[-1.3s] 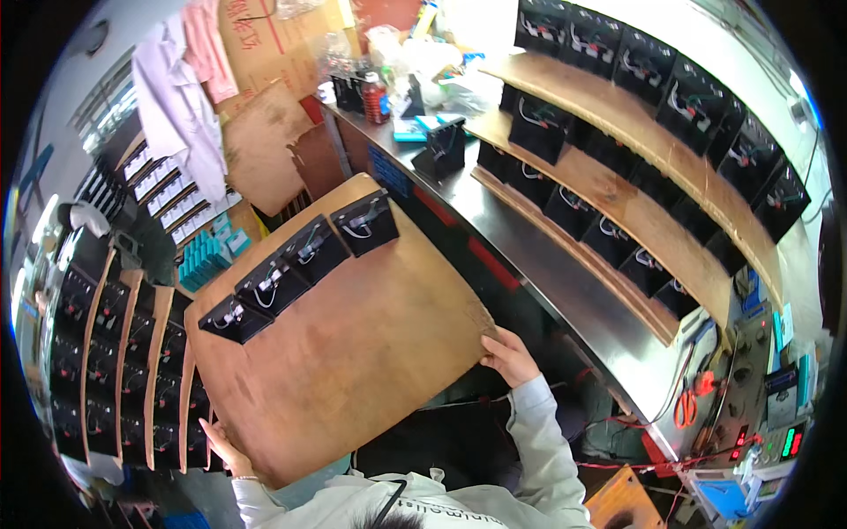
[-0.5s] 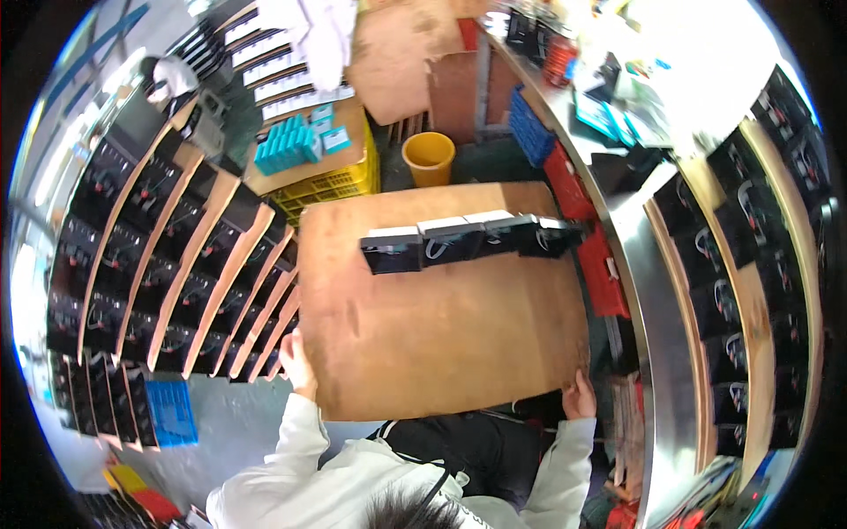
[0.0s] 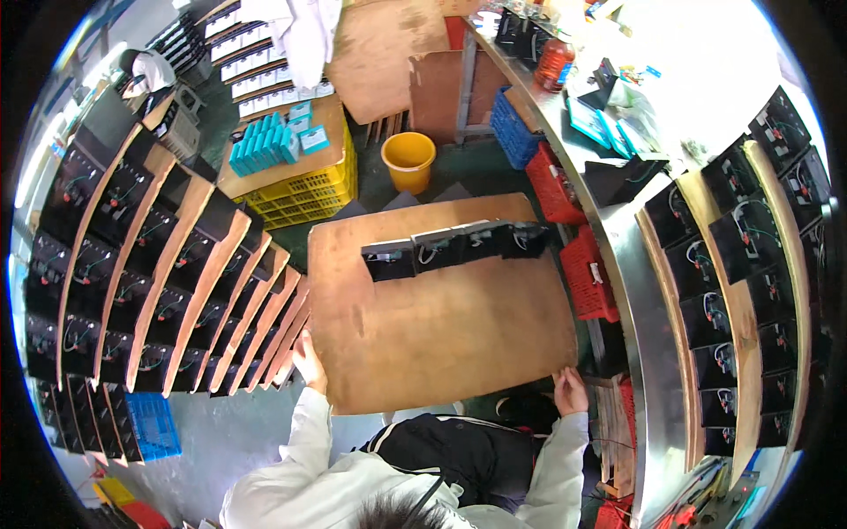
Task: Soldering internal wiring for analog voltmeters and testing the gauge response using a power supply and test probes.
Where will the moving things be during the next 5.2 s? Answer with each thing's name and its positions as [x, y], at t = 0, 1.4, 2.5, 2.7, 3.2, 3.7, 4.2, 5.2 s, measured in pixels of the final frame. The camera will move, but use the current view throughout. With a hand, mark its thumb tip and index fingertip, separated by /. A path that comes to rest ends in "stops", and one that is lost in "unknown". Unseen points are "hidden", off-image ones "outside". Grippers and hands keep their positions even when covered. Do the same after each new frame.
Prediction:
wooden carrying board: [441, 304] [508, 283] stops
black analog voltmeter: [484, 242] [455, 205] [669, 414] [655, 432] [672, 463] [667, 447] [668, 454] [660, 457]
black analog voltmeter: [389, 261] hidden [407, 258] stops
black analog voltmeter: [527, 239] [519, 223] stops
blue-handled soldering iron: hidden hidden [700, 466] [700, 495] [659, 504] [659, 496] [667, 496] [655, 508]
left hand: [300, 332]/[299, 330] [464, 195]/[467, 176] [636, 442]/[652, 394] [608, 466]/[640, 417] [659, 466]/[673, 472] [656, 459]/[663, 466] [657, 457]/[665, 465] [667, 455]/[671, 455]
right hand: [565, 369]/[566, 363] [549, 403]/[553, 395] [702, 463]/[707, 462] [700, 490]/[702, 497] [634, 483]/[653, 497] [638, 480]/[655, 488] [649, 484]/[663, 488] [639, 487]/[651, 501]

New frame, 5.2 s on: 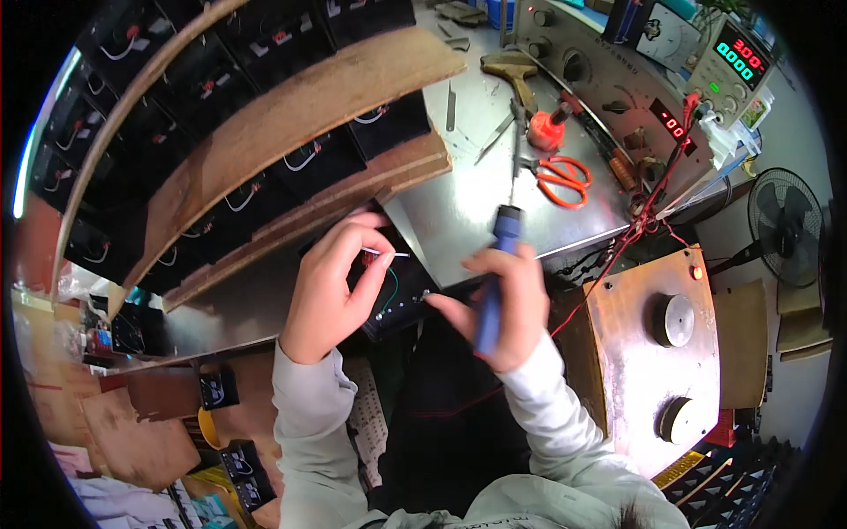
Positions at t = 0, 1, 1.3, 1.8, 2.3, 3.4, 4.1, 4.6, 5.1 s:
black analog voltmeter: [381, 275] [382, 209] [382, 211] [377, 211] [375, 209] [380, 216] [372, 220] [352, 229] [352, 229]
blue-handled soldering iron: [506, 235] [553, 308] [538, 308] [526, 299] [526, 296] [582, 309] [493, 81] [476, 54] [468, 77]
left hand: [383, 257]/[381, 249] [401, 231]/[403, 231] [399, 236]/[400, 236] [398, 238]/[400, 237] [397, 236]/[400, 235] [384, 231]/[376, 230] [373, 221]/[361, 208] [280, 262]/[269, 250] [292, 206]/[309, 228]
right hand: [451, 285]/[477, 261] [568, 312]/[576, 308] [560, 303]/[562, 304] [550, 293]/[547, 297] [549, 291]/[546, 293] [608, 318]/[602, 318] [497, 100]/[493, 91] [471, 75]/[472, 69] [610, 111]/[594, 113]

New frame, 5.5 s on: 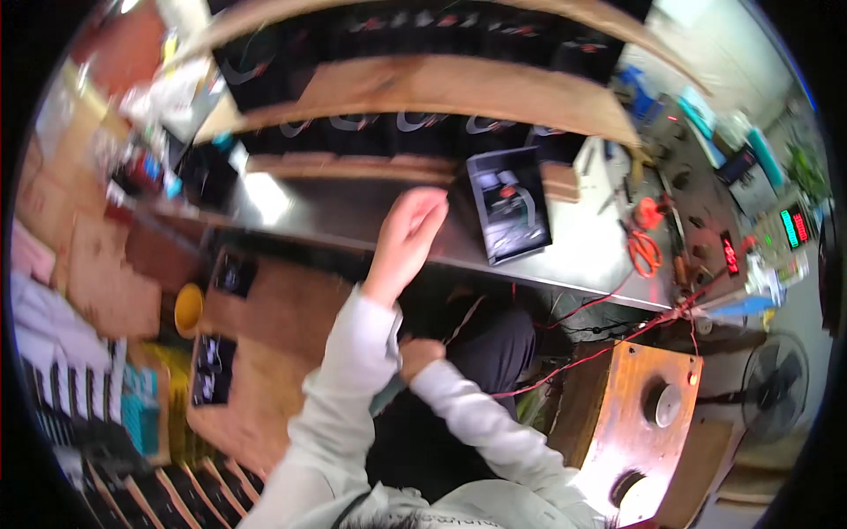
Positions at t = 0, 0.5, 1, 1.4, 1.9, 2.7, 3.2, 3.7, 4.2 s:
black analog voltmeter: [510, 205] [509, 195] [520, 180] [530, 221] [526, 228] [521, 226] [538, 228] [520, 231] [637, 424]
red test probe clip: hidden [431, 413] [509, 414] [544, 409] [526, 333] [586, 338] [543, 296] [539, 298] hidden
black test probe clip: hidden hidden [512, 402] [550, 393] [527, 296] [514, 305] stops
left hand: [441, 208]/[441, 196] [469, 225]/[458, 226] [507, 258]/[505, 237] [537, 312]/[536, 263] [497, 258]/[479, 151] [513, 246]/[483, 178] [489, 256]/[490, 162] [482, 261]/[473, 162] [545, 428]/[577, 373]
right hand: [403, 352]/[408, 351] [417, 411]/[422, 399] [497, 410]/[509, 404] [528, 398]/[541, 390] [501, 315]/[521, 308] [599, 332]/[592, 334] [539, 308]/[553, 298] [524, 301]/[558, 276] [575, 426]/[642, 431]

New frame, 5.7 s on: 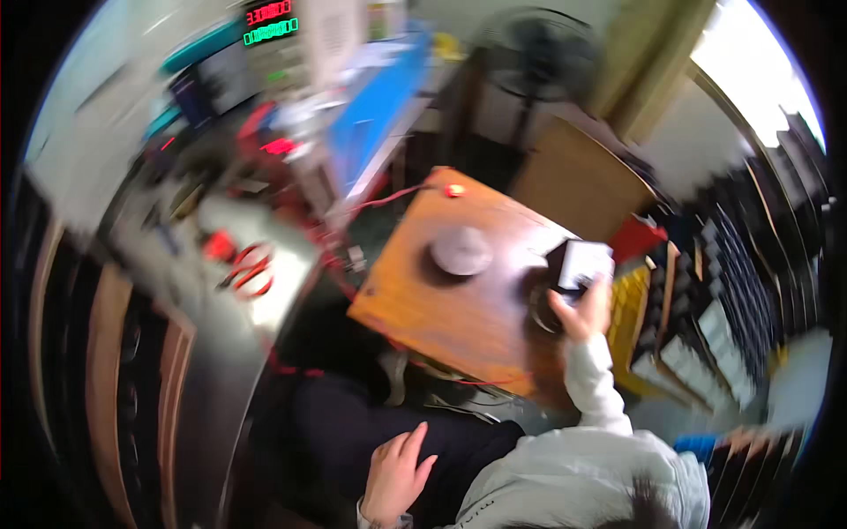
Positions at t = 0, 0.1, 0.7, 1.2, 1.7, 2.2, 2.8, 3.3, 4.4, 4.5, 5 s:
black analog voltmeter: [578, 271] [593, 267] [228, 438] [224, 439] [221, 433] [226, 427] outside outside hidden hidden hidden
black analog voltmeter: outside outside outside outside outside outside outside outside [164, 503] [175, 484] [193, 425]
black analog voltmeter: outside outside outside outside outside outside outside outside [160, 451] [174, 421] [214, 356]
red test probe clip: hidden hidden hidden [283, 438] [283, 425] [289, 413] [352, 446] [358, 420] [370, 446] [387, 434] [391, 402]
black test probe clip: [252, 482] [252, 482] [252, 482] [252, 482] [252, 482] [252, 482] [333, 490] [344, 454] [352, 456] [368, 443] [374, 409]
left hand: [428, 456]/[412, 423] [429, 452]/[416, 421] [252, 452]/[173, 448] [244, 455]/[167, 434] [240, 449]/[164, 436] [247, 444]/[172, 433] outside outside [195, 504]/[161, 498] [216, 456]/[185, 441] [215, 420]/[150, 425]
right hand: [549, 294]/[593, 271] [564, 292]/[611, 267] [277, 455]/[225, 398] [290, 447]/[259, 409] [298, 437]/[288, 417] [295, 420]/[290, 408] [349, 459]/[341, 452] [354, 431]/[348, 424] [367, 455]/[360, 444] [382, 443]/[377, 431] [385, 419]/[381, 403]

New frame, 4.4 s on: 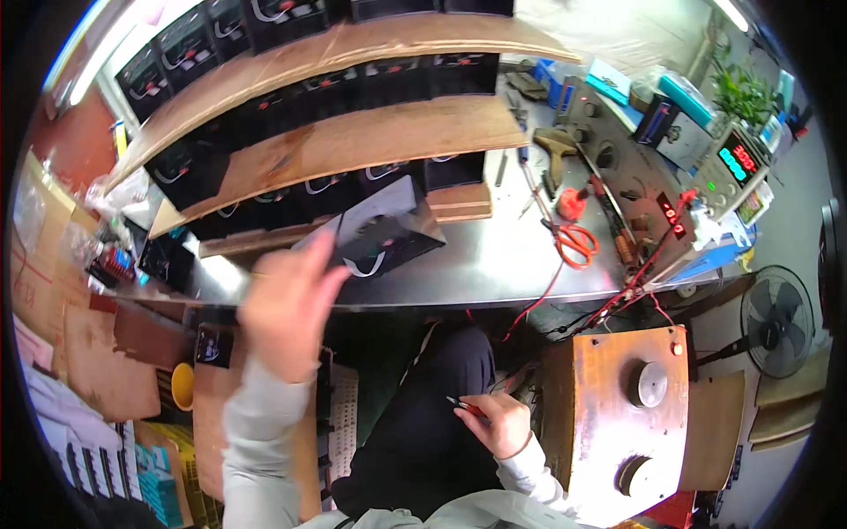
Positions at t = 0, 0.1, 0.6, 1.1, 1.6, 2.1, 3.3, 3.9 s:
black analog voltmeter: [324, 249] [350, 254] [426, 251] [425, 281] [425, 282] [430, 280] [660, 474] [593, 398]
black analog voltmeter: [390, 227] [434, 233] [501, 244] stops
red test probe clip: [471, 411] [489, 418] [523, 404] [438, 357] [478, 338] [474, 332] hidden hidden
black test probe clip: [461, 403] [479, 409] [512, 397] [422, 341] [421, 345] [421, 345] hidden hidden
left hand: [329, 282]/[321, 242] [407, 287]/[419, 252] [429, 268]/[389, 203] [409, 301]/[374, 213] [414, 304]/[382, 217] [415, 305]/[383, 215] [476, 426]/[488, 460] [430, 380]/[429, 350]
right hand: [459, 413]/[468, 402] [477, 419]/[487, 408] [503, 409]/[517, 398] [429, 352]/[436, 342] [473, 346]/[487, 340] [485, 315]/[493, 306] [637, 466]/[669, 495] [546, 430]/[627, 412]

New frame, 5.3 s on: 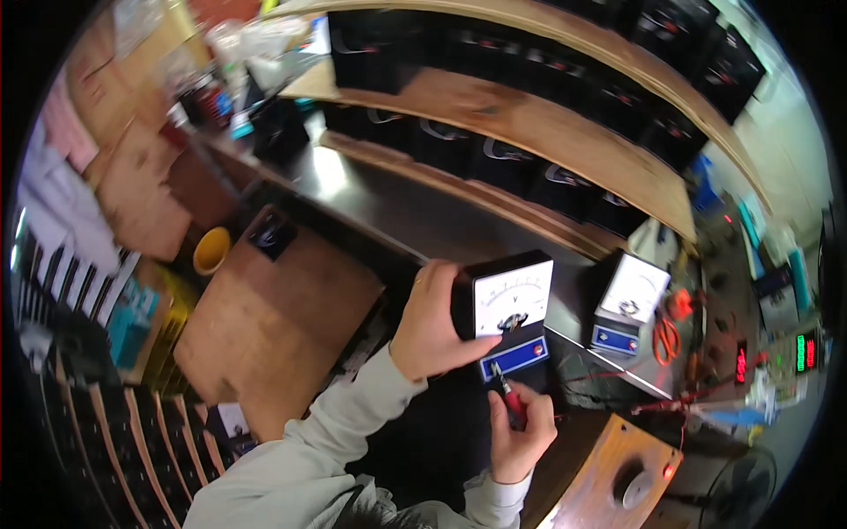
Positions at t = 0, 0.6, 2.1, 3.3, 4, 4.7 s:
black analog voltmeter: [508, 315] [219, 359] hidden hidden hidden hidden
black analog voltmeter: [271, 234] [271, 234] [303, 280] [576, 298] [575, 300] [578, 294]
red test probe clip: [513, 401] [513, 409] [483, 429] [523, 362] [547, 378] [566, 363]
black test probe clip: [503, 384] [504, 392] [478, 416] [517, 346] stops
left hand: [483, 333]/[462, 263] [204, 370]/[206, 355] [273, 267]/[273, 254] [538, 316]/[558, 216] [538, 309]/[555, 217] [538, 305]/[552, 211]
right hand: [495, 398]/[509, 391] [498, 399]/[506, 392] [480, 426]/[492, 419] [520, 360]/[535, 357] [532, 373]/[550, 375] [554, 365]/[573, 366]

